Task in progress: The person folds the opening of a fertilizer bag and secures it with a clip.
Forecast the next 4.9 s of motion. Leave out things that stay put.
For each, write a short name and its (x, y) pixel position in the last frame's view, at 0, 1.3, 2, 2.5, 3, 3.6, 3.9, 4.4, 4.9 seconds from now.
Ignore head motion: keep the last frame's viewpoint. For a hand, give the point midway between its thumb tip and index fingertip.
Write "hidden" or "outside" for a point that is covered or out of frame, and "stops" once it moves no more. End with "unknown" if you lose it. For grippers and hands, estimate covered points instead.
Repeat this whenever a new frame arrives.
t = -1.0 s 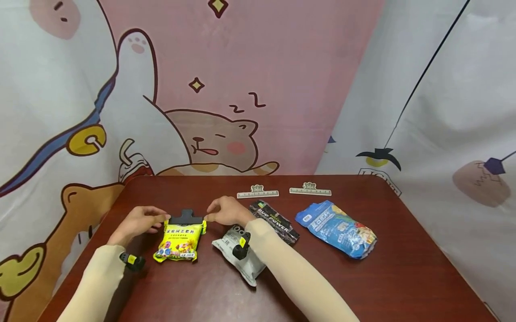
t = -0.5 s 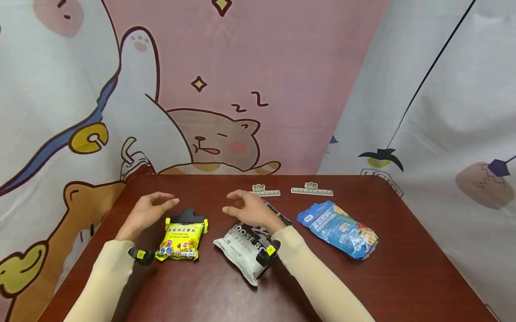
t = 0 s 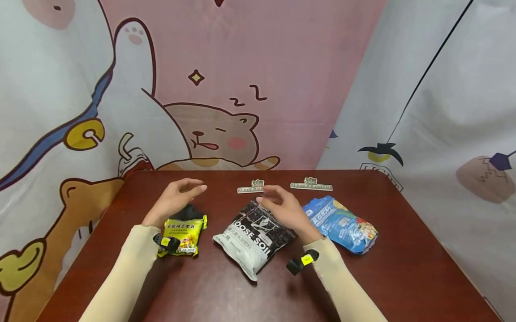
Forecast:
black and white soil bag: (255, 238) (255, 238) (256, 240) (258, 238) (259, 236) (258, 232) (260, 227) (265, 221) (267, 214)
left hand: (210, 187) (258, 194) (260, 203) (259, 201) (256, 198) (250, 191) (247, 188) (242, 187) (235, 191)
right hand: (265, 194) (310, 226) (302, 234) (300, 234) (298, 230) (298, 220) (300, 211) (301, 199) (298, 194)

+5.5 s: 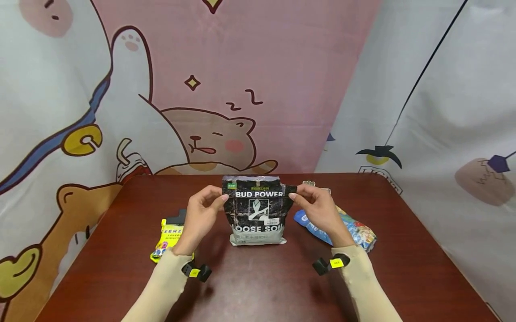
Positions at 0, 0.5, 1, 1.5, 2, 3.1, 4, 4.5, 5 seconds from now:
black and white soil bag: (257, 211) (257, 211) (257, 211) (257, 214) (258, 218) (258, 222) stops
left hand: (232, 196) (232, 192) (233, 188) (238, 197) (239, 200) (239, 206) (264, 206) stops
right hand: (297, 197) (294, 196) (289, 194) (287, 196) (286, 199) (286, 204) (268, 204) stops

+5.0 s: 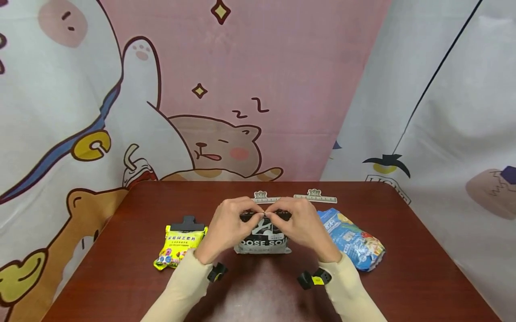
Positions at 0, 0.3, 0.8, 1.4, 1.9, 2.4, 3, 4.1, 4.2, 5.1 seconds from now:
left hand: (268, 215) (265, 215) (266, 214) (263, 214) (264, 213) (260, 213) (258, 212) (254, 211) (254, 211) (249, 212)
right hand: (271, 214) (273, 214) (274, 214) (277, 213) (277, 213) (279, 212) (281, 212) (285, 209) stops

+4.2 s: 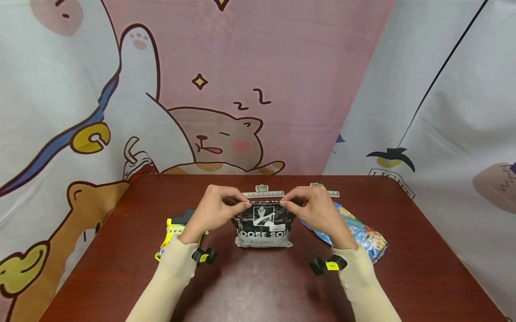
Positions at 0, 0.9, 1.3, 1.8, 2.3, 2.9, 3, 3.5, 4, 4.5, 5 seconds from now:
left hand: (255, 206) (250, 206) (245, 205) (246, 203) (241, 204) stops
right hand: (286, 205) (288, 204) (291, 203) (291, 202) (295, 202) (300, 203) (300, 203) (301, 205) (301, 200) (299, 193) (294, 190)

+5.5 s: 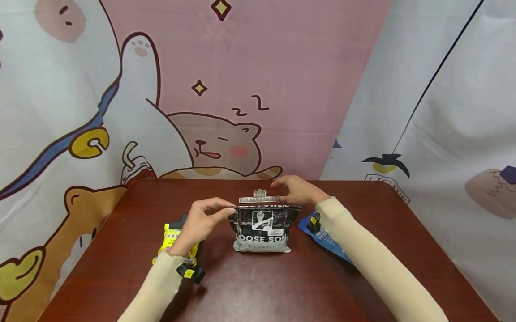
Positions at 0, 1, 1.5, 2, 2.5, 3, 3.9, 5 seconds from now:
white bag clip: (260, 198) (260, 198) (260, 197) (259, 197) (263, 195) (270, 195) (283, 187) (278, 189)
right hand: (279, 193) (262, 197) (263, 197) (264, 196) (268, 193) (276, 192) (295, 181) (291, 183)

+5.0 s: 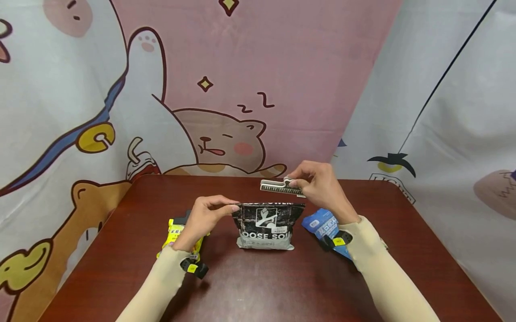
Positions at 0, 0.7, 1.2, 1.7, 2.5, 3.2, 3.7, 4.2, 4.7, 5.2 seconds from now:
white bag clip: (284, 187) (274, 196) (272, 198) (268, 201) (263, 203) (266, 202) (267, 201) (268, 200) (267, 199) (265, 196)
right hand: (296, 181) (288, 191) (283, 194) (276, 197) (268, 201) (272, 197) (289, 191) (298, 205) (298, 205) (296, 201)

